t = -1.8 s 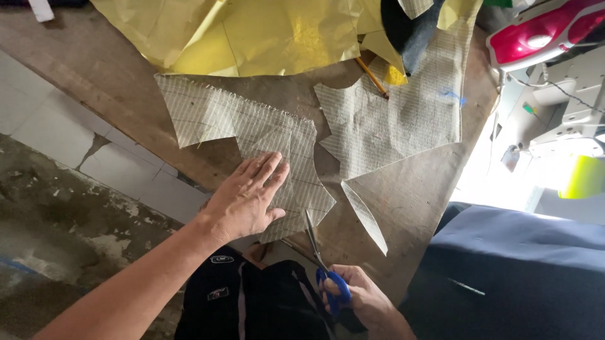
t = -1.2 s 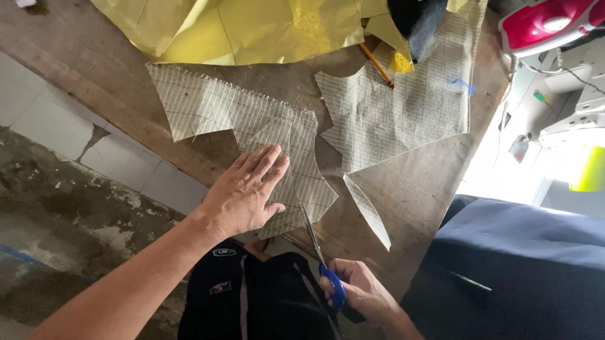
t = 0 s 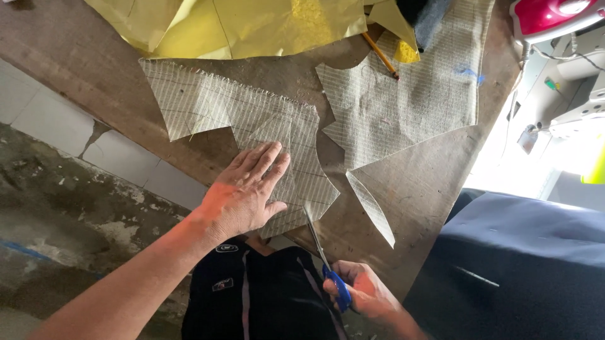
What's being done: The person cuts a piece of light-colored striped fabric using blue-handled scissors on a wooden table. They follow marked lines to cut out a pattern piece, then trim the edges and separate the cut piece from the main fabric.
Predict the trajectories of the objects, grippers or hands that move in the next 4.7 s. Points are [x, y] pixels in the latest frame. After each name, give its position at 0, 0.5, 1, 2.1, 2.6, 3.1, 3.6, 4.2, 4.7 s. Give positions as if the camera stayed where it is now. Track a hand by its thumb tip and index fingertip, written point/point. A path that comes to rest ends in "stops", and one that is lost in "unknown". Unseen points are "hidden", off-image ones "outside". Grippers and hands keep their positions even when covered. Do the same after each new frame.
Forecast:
blue-handled scissors: [327, 267] [324, 258] [321, 252] [308, 229] [305, 226] [303, 216] [298, 199] [292, 183] [289, 178]
striped fabric pattern piece: [265, 135] [265, 134] [264, 135] [265, 133] [265, 131] [266, 125] stops
left hand: [287, 206]/[286, 154] [283, 205]/[287, 155] [285, 207]/[287, 155] [284, 208]/[288, 154] [272, 177]/[283, 149] [267, 177]/[281, 146] [261, 168]/[279, 146] [256, 165]/[279, 145] [255, 163]/[280, 145]
right hand: [323, 281]/[331, 289] [321, 272]/[327, 281] [316, 266]/[327, 275] [301, 238]/[312, 252] [297, 234]/[306, 248] [290, 221]/[295, 234] [285, 204]/[292, 221] [279, 190]/[291, 209] [277, 182]/[286, 202]

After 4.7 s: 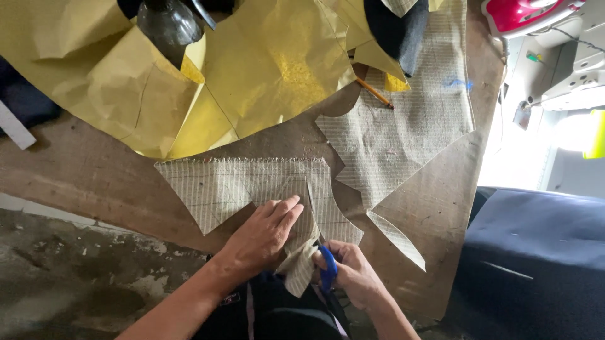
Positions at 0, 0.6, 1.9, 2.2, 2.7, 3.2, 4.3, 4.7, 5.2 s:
blue-handled scissors: [322, 247] [317, 233] [410, 219] [415, 210] [422, 223] stops
striped fabric pattern piece: [279, 187] [277, 186] [275, 189] [281, 186] [288, 185] [289, 178] [346, 207] [333, 207] [328, 210]
curved striped fabric strip: hidden hidden [345, 214] [345, 214] [438, 162] [449, 180] stops
left hand: [281, 228]/[300, 206] [286, 229]/[300, 205] [298, 247]/[306, 207] [303, 251]/[308, 207] [301, 254]/[313, 210] [297, 250]/[315, 211] [301, 223]/[313, 213] [273, 225]/[285, 202] [269, 212]/[280, 203]
right hand: [311, 252]/[323, 266] [307, 237]/[320, 253] [407, 242]/[416, 236] [383, 233]/[396, 219] [415, 186]/[456, 163] [306, 179]/[318, 167] [349, 237]/[366, 223] [343, 233]/[361, 227] [348, 230]/[356, 232]

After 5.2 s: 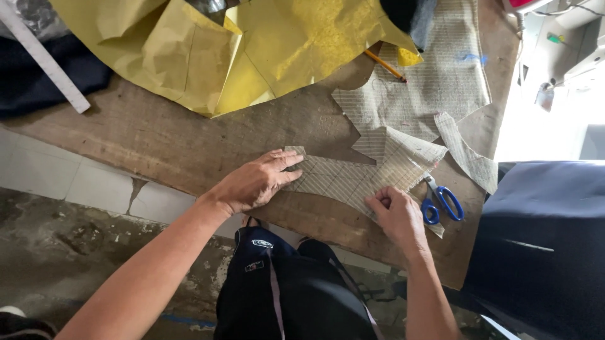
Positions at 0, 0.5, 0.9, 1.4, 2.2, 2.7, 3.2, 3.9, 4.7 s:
blue-handled scissors: [437, 193] [437, 193] [437, 193] [437, 193] [437, 193] [437, 193] [437, 193] [443, 202] [437, 276]
left hand: [289, 182]/[299, 174] [290, 188]/[300, 184] [296, 208]/[307, 190] [288, 208]/[302, 196] [287, 207]/[301, 196] [316, 201]/[313, 195] [364, 239]/[371, 199] [361, 243]/[373, 203] [352, 219]/[374, 203]
right hand: [364, 201]/[373, 204] [367, 202]/[374, 205] [368, 203]/[376, 207] [375, 203]/[379, 207] [374, 204]/[379, 207] [376, 204]/[385, 198] [375, 207]/[383, 201] [445, 223]/[452, 208] [428, 285]/[417, 287]

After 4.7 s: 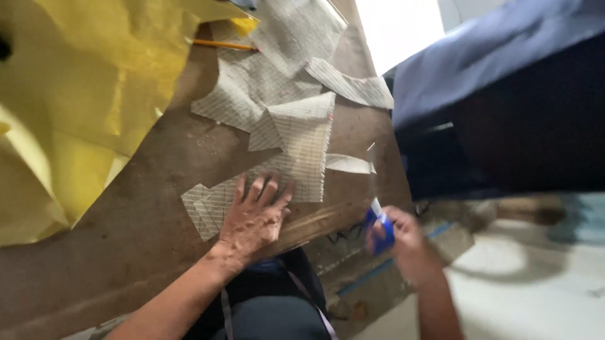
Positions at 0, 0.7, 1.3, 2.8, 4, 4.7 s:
blue-handled scissors: [377, 212] [310, 260] [306, 252] [326, 240] [344, 207] [330, 199]
striped fabric pattern piece: [253, 184] [250, 188] [249, 186] [248, 188] [244, 189] [240, 190]
left hand: [283, 211]/[293, 183] [271, 212]/[289, 183] [270, 209]/[291, 182] [271, 204]/[287, 183] [277, 205]/[284, 179] [276, 203]/[281, 178]
right hand: [375, 225]/[369, 229] [309, 264]/[306, 274] [301, 256]/[304, 268] [324, 246]/[330, 264] [344, 218]/[358, 216] [332, 212]/[345, 210]

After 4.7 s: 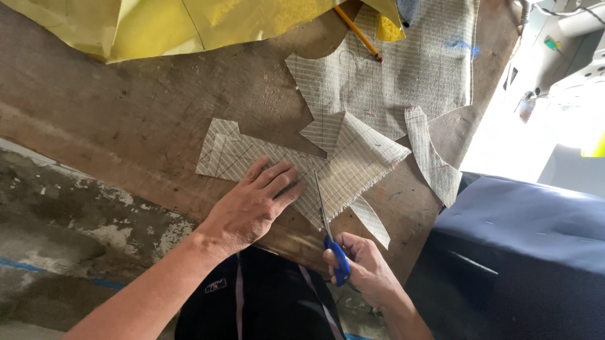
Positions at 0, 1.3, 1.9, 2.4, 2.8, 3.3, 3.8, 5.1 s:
blue-handled scissors: [330, 240] [357, 215] [312, 237] [315, 243] [301, 243] [288, 244] [293, 244] [279, 214]
striped fabric pattern piece: [263, 162] [253, 164] [238, 160] [238, 160] [237, 161] [237, 162] [236, 162] [240, 165]
triangular striped fabric piece with frayed edge: hidden [381, 162] [367, 167] stops
left hand: [282, 201]/[305, 184] [281, 205]/[295, 195] [260, 195]/[259, 166] [254, 201]/[242, 145] [243, 197]/[243, 146] [242, 198]/[241, 145] [244, 197]/[237, 139] [244, 199]/[233, 129]
right hand: [323, 252]/[334, 261] [346, 228]/[350, 234] [308, 257]/[317, 259] [317, 261]/[320, 265] [314, 261]/[329, 267] [283, 260]/[290, 263] [287, 260]/[297, 266] [265, 227]/[282, 234]

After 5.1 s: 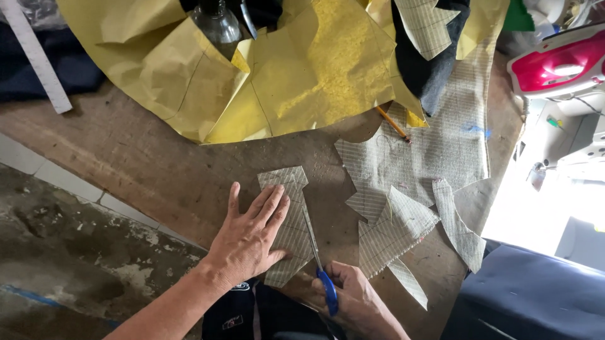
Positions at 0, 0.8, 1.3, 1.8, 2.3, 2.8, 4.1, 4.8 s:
blue-handled scissors: [321, 271] [319, 255] [312, 244] [312, 239] [311, 237] [318, 227] [318, 262] [316, 256]
striped fabric pattern piece: [289, 225] [290, 223] [286, 223] [286, 225] [286, 226] [286, 225] [246, 198] [247, 197]
thin striped fabric sliver: hidden hidden hidden hidden hidden [311, 178] [323, 187] [323, 187]
left hand: [288, 254]/[288, 196] [294, 252]/[288, 196] [293, 253]/[285, 202] [292, 256]/[285, 203] [292, 256]/[285, 202] [293, 257]/[286, 201] [257, 219]/[281, 203] [259, 217]/[280, 203]
right hand: [309, 283]/[325, 291] [306, 265]/[313, 273] [301, 254]/[313, 263] [299, 248]/[308, 255] [298, 243]/[309, 251] [311, 228]/[313, 235] [325, 273]/[320, 289] [307, 269]/[320, 275]

